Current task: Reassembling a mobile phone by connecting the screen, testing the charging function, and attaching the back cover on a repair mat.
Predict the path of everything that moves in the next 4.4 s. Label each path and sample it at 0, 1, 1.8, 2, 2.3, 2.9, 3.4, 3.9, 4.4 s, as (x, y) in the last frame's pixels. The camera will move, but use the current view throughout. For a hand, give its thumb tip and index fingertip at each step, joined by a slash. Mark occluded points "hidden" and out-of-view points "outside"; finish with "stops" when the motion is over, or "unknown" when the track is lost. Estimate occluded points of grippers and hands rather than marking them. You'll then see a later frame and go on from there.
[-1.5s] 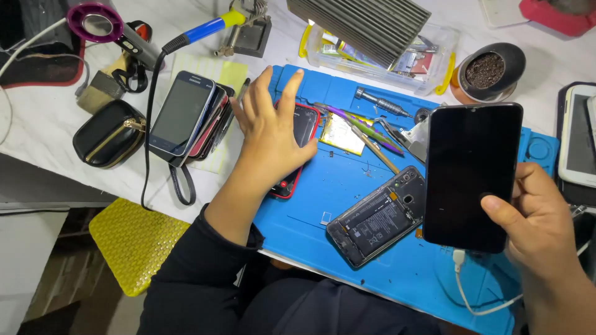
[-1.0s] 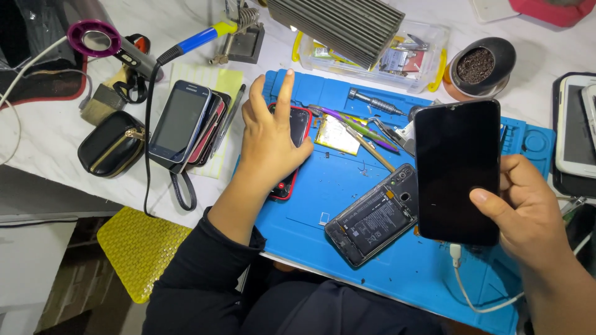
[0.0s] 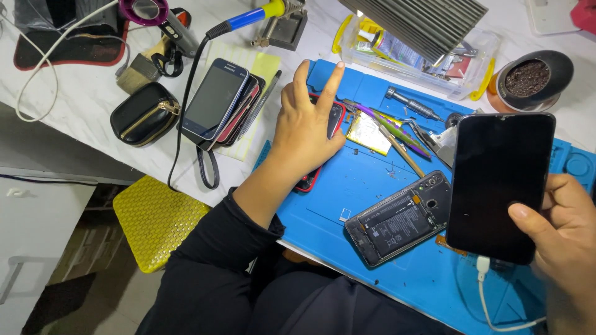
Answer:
black smartphone with cartoon-patterned case: (500, 187) (493, 180) (479, 179) (478, 180) (479, 180) (474, 170) (463, 145) (414, 153) (419, 146)
white charging cable: (495, 329) (519, 322) (535, 317) (534, 319) (534, 318) (512, 306) (497, 279) (587, 291) (581, 286)
left hand: (335, 130)/(339, 66) (482, 186)/(443, 98) (450, 175)/(456, 115) (451, 176)/(455, 117) (451, 176)/(459, 115) (446, 165)/(440, 101) (457, 155)/(462, 121) (439, 163)/(430, 144) (437, 154)/(433, 135)
right hand: (512, 207)/(521, 181) (502, 209)/(537, 172) (507, 196)/(514, 169) (508, 198)/(515, 171) (507, 198)/(515, 167) (505, 194)/(513, 163) (453, 223)/(485, 170) (462, 197)/(475, 189) (468, 202)/(480, 197)

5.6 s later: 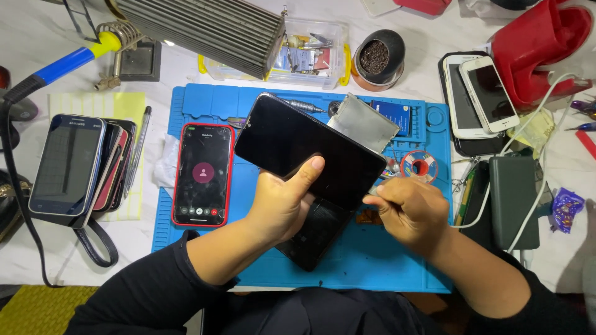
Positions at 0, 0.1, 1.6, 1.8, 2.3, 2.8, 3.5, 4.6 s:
black smartphone with cartoon-patterned case: (310, 152) (311, 152) (327, 166) (328, 167) (326, 168) (346, 181) (354, 158) (346, 147)
white charging cable: (464, 226) (463, 226) (442, 250) (444, 251) (443, 248) (357, 263) (384, 264) (391, 255)
left hand: (327, 159)/(320, 138) (328, 160)/(320, 137) (345, 218)/(362, 160) (343, 213)/(358, 165) (346, 218)/(349, 160) (360, 227)/(328, 136) (339, 186)/(318, 129) (320, 155)/(325, 129)
right hand: (367, 196)/(382, 196) (367, 199)/(380, 197) (345, 223)/(343, 228) (342, 219)/(340, 227) (343, 226)/(352, 224) (388, 207)/(379, 197) (382, 165)/(371, 141) (370, 163)/(361, 129)

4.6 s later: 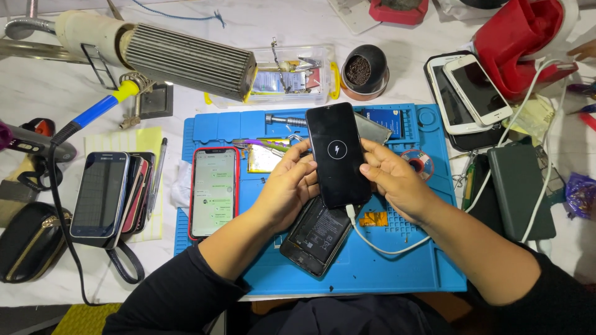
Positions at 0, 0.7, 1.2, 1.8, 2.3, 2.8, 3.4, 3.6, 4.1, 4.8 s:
black smartphone with cartoon-patterned case: (338, 154) (337, 156) (337, 156) (337, 156) (337, 156) (371, 153) (399, 151) (401, 162) (394, 165) (393, 167)
white charging cable: (392, 253) (392, 254) (392, 255) (392, 254) (392, 255) (420, 269) (431, 274) (428, 276) (424, 278) (429, 276)
left hand: (315, 164)/(318, 141) (315, 165)/(318, 142) (315, 166)/(318, 143) (314, 166)/(318, 143) (315, 166)/(318, 143) (326, 195)/(360, 167) (332, 176)/(338, 176) (334, 178)/(338, 177) (331, 175)/(331, 184) (331, 170)/(333, 177)
right hand: (361, 167)/(350, 137) (358, 168)/(348, 138) (359, 168)/(349, 139) (359, 169)/(349, 139) (359, 168)/(350, 139) (396, 138)/(351, 157) (409, 137)/(346, 157) (409, 138)/(345, 160) (409, 139)/(342, 168) (439, 148)/(342, 177)

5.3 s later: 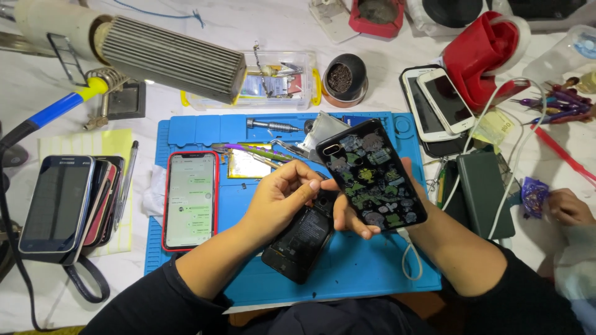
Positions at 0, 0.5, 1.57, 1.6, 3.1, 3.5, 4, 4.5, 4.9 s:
right hand: (418, 156)/(326, 187) (413, 144)/(330, 195) (406, 147)/(331, 194) (406, 148)/(330, 194) (404, 144)/(331, 189) (394, 151)/(324, 188) (381, 150)/(341, 164) (363, 167)/(329, 173) (359, 173)/(328, 175)

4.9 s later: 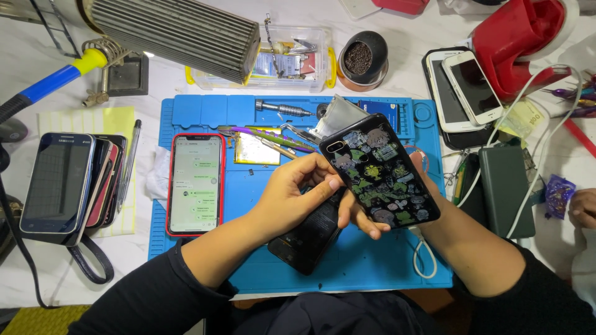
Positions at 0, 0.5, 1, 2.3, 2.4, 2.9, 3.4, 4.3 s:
black smartphone with cartoon-patterned case: (380, 172) (380, 172) (376, 174) (358, 147) (358, 147) (356, 148) (346, 178) (350, 187)
white charging cable: (426, 276) (426, 276) (424, 277) (402, 265) (400, 263) (400, 264) (393, 281) (393, 288)
left hand: (338, 178)/(338, 178) (338, 180)/(338, 179) (339, 181)/(340, 179) (338, 185)/(333, 137) (339, 187)/(333, 135) (347, 194)/(330, 130) (363, 217)/(322, 127) (362, 217)/(333, 143)
right hand: (375, 163)/(342, 164) (369, 167)/(343, 162) (380, 166)/(360, 158) (392, 171)/(387, 123) (392, 171)/(388, 122) (389, 177)/(389, 127) (387, 233)/(375, 164) (371, 196)/(363, 167)

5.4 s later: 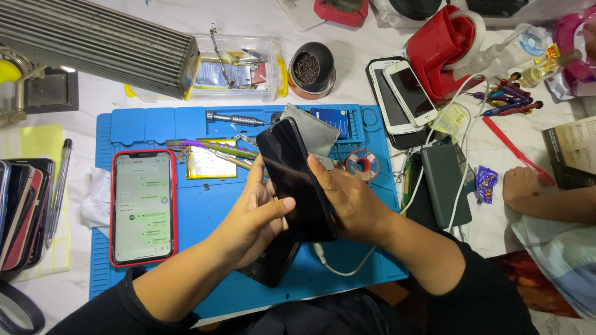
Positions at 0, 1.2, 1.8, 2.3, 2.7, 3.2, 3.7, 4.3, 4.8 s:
black smartphone with cartoon-patterned case: (297, 180) (297, 180) (299, 182) (292, 206) (282, 206) (292, 219) (305, 184) (289, 203) (274, 208)
white charging cable: (346, 274) (339, 272) (338, 271) (331, 276) (348, 278) (410, 242) (362, 278) (364, 287) (355, 288)
left hand: (295, 200)/(276, 143) (287, 199)/(274, 139) (293, 208)/(271, 140) (320, 238)/(283, 153) (320, 245)/(244, 150) (323, 263)/(250, 178) (327, 231)/(324, 197) (294, 192)/(256, 139) (277, 201)/(249, 175)
right hand: (314, 201)/(313, 156) (319, 208)/(316, 164) (314, 219)/(326, 157) (314, 230)/(305, 191) (315, 236)/(299, 194) (316, 269)/(278, 216) (346, 217)/(311, 180) (328, 228)/(281, 193) (314, 247)/(274, 200)

